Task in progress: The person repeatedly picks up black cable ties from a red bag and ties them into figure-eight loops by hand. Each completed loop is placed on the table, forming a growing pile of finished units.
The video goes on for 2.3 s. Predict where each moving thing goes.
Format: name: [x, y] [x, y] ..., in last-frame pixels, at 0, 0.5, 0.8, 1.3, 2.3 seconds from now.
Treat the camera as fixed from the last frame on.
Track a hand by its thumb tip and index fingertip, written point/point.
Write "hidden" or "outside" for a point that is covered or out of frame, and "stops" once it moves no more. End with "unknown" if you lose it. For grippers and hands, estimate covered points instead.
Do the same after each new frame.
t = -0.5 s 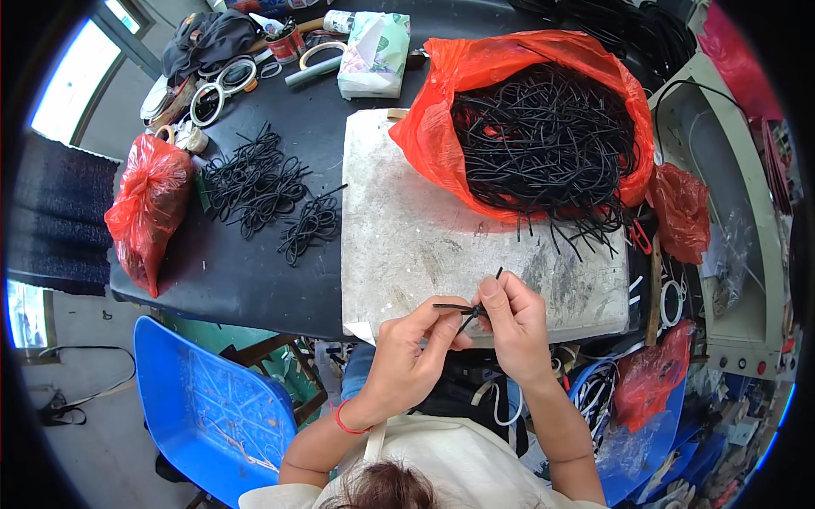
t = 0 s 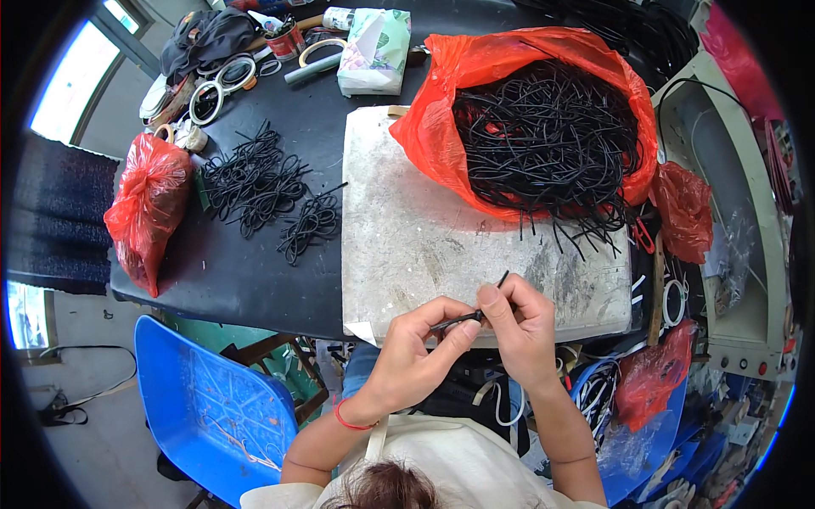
knotted black cord: [479, 314] [481, 304] [479, 296] [483, 298] [485, 301]
left hand: [474, 327]/[477, 315] [468, 323]/[467, 312] [413, 298]/[411, 275] [458, 317]/[467, 289] [461, 328]/[477, 297]
right hand: [483, 290]/[490, 314] [491, 273]/[504, 307] [513, 280]/[525, 280] [496, 318]/[508, 305] [498, 324]/[502, 312]

